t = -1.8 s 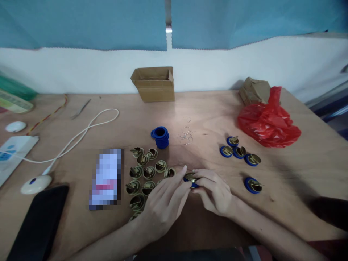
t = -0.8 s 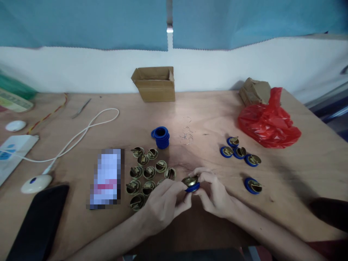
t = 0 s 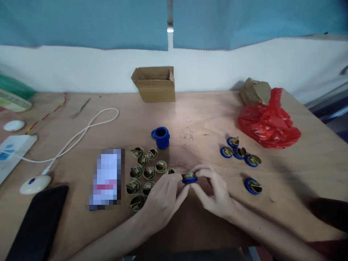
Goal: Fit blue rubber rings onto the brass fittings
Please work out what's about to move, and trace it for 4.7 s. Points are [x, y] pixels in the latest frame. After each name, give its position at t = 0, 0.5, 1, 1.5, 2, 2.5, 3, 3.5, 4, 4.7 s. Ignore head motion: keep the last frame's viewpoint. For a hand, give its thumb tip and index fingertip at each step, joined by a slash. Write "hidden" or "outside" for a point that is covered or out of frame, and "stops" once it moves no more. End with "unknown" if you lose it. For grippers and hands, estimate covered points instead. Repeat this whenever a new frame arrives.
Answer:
brass fitting: [189, 175] [189, 177] [188, 177] [187, 172] [188, 167] [195, 158] stops
blue rubber ring: [190, 181] [190, 182] [190, 183] [191, 181] [192, 177] [189, 180] [178, 180] [164, 156] [160, 131] [160, 132]
left hand: [186, 185]/[184, 180] [188, 188]/[185, 187] [185, 187]/[186, 188] [182, 184]/[187, 180] [180, 181]/[192, 177] [179, 181]/[192, 176] [182, 172]/[189, 175] [170, 164]/[170, 147] [162, 137]/[159, 119] [164, 137]/[158, 120]
right hand: [194, 184]/[195, 177] [195, 182]/[196, 180] [193, 182]/[197, 182] [199, 170]/[194, 171] [200, 169]/[191, 162] [203, 163]/[198, 158] [201, 164]/[194, 163] [199, 171]/[191, 165] [200, 171]/[191, 168] [199, 172]/[192, 168]

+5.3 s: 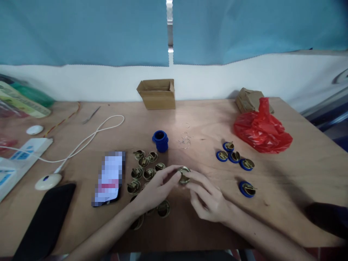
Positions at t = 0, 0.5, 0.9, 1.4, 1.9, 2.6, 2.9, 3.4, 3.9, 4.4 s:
brass fitting: [184, 175] [184, 180] [181, 177] [183, 183] [180, 176] [178, 177] [176, 176] [177, 172] [156, 133] [158, 131]
left hand: [183, 172]/[189, 169] [191, 189]/[187, 177] [186, 185]/[183, 175] [186, 190]/[190, 178] [183, 184]/[186, 172] [183, 187]/[184, 174] [181, 184]/[181, 171] [176, 177]/[183, 167] [153, 137]/[159, 127] [157, 134]/[162, 128]
right hand: [196, 191]/[183, 185] [192, 179]/[188, 178] [191, 186]/[185, 171] [187, 189]/[190, 195] [187, 184]/[191, 191] [194, 164]/[191, 148] [195, 167]/[193, 171] [193, 171]/[193, 175] stops

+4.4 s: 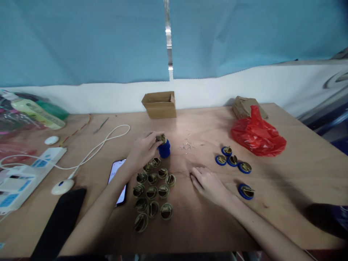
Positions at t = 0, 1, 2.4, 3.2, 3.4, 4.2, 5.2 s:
brass fitting: [221, 159] [221, 159] [221, 159] [220, 158] [216, 159] [184, 183] [185, 186]
blue rubber ring: [220, 161] [220, 161] [220, 161] [218, 159] [213, 161] [183, 180] [185, 183]
left hand: [160, 141]/[164, 135] [160, 142]/[164, 137] [164, 145]/[161, 128] [186, 192]/[192, 193] [187, 195]/[193, 196] [187, 187]/[194, 176] [185, 189]/[191, 175]
right hand: [194, 176]/[194, 180] [193, 176]/[194, 180] [195, 173]/[194, 176] [219, 160]/[219, 156] [215, 160]/[214, 158] [190, 184]/[186, 176] [193, 186]/[187, 180]

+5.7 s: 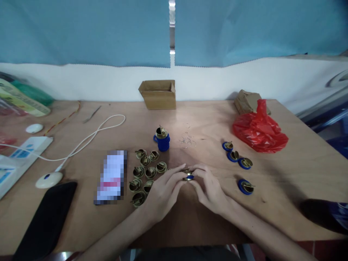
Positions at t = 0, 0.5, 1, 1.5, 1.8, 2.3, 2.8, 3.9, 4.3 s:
left hand: [180, 180]/[186, 176] [178, 179]/[180, 174] [182, 179]/[184, 176] [182, 177]/[185, 176] [180, 177]/[183, 177] [181, 181]/[183, 180] [182, 183]/[183, 184] stops
right hand: [193, 180]/[189, 175] [192, 180]/[189, 173] [195, 179]/[191, 174] [192, 181]/[190, 175] [191, 180]/[190, 173] [191, 179]/[192, 175] [193, 179]/[192, 177] stops

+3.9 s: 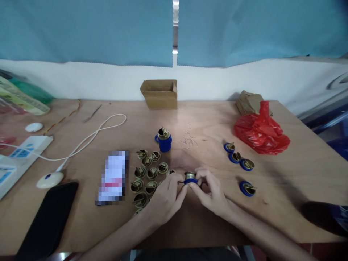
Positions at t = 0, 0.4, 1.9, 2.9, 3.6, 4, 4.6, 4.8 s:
brass fitting: [190, 176] [190, 175] [186, 178] [188, 182] [185, 185] [187, 186] [194, 204] [192, 200]
blue rubber ring: [191, 181] [190, 184] [181, 171] [181, 171] [181, 171] [181, 171] [181, 173] [186, 168]
left hand: [184, 184]/[185, 184] [182, 183]/[184, 184] [186, 182]/[189, 170] [189, 185]/[191, 175] [187, 188]/[189, 175] [189, 188]/[189, 177] [199, 208]/[198, 191] [198, 203]/[193, 193]
right hand: [192, 183]/[196, 183] [192, 185]/[194, 181] [189, 182]/[190, 173] [187, 184]/[193, 178] [199, 164]/[197, 156] [199, 164]/[194, 162] [193, 181]/[178, 176] [191, 173]/[184, 164]

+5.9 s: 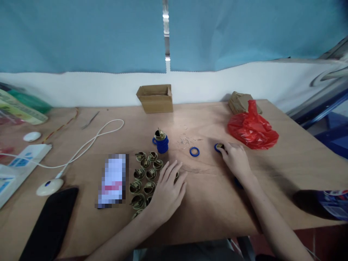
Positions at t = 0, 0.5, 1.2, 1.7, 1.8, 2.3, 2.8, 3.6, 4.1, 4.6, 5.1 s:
brass fitting: [221, 146] [180, 178] [184, 177] [185, 177] [185, 179] [185, 177] [187, 171] [186, 173] [188, 173] [186, 172] [186, 176]
blue rubber ring: [217, 148] [177, 174] [184, 170] [184, 170] [184, 171] [186, 169] [192, 172] [189, 170] [191, 170] [188, 168] [190, 177]
left hand: [182, 180]/[187, 173] [181, 178]/[185, 168] [185, 186]/[187, 170] [183, 187]/[188, 171] [182, 188]/[188, 171] [183, 187]/[186, 169] [181, 186]/[188, 178] [180, 184]/[183, 175] [180, 183]/[183, 173] [181, 181]/[178, 176] [179, 185]/[181, 185]
right hand: [220, 146]/[219, 146] [187, 188]/[180, 177] [192, 182]/[188, 170] [193, 180]/[188, 173] [194, 180]/[188, 175] [191, 181]/[189, 174] [194, 181]/[189, 177] [192, 181]/[186, 176] [193, 181]/[188, 176] [192, 181]/[189, 172] [192, 183]/[191, 182]

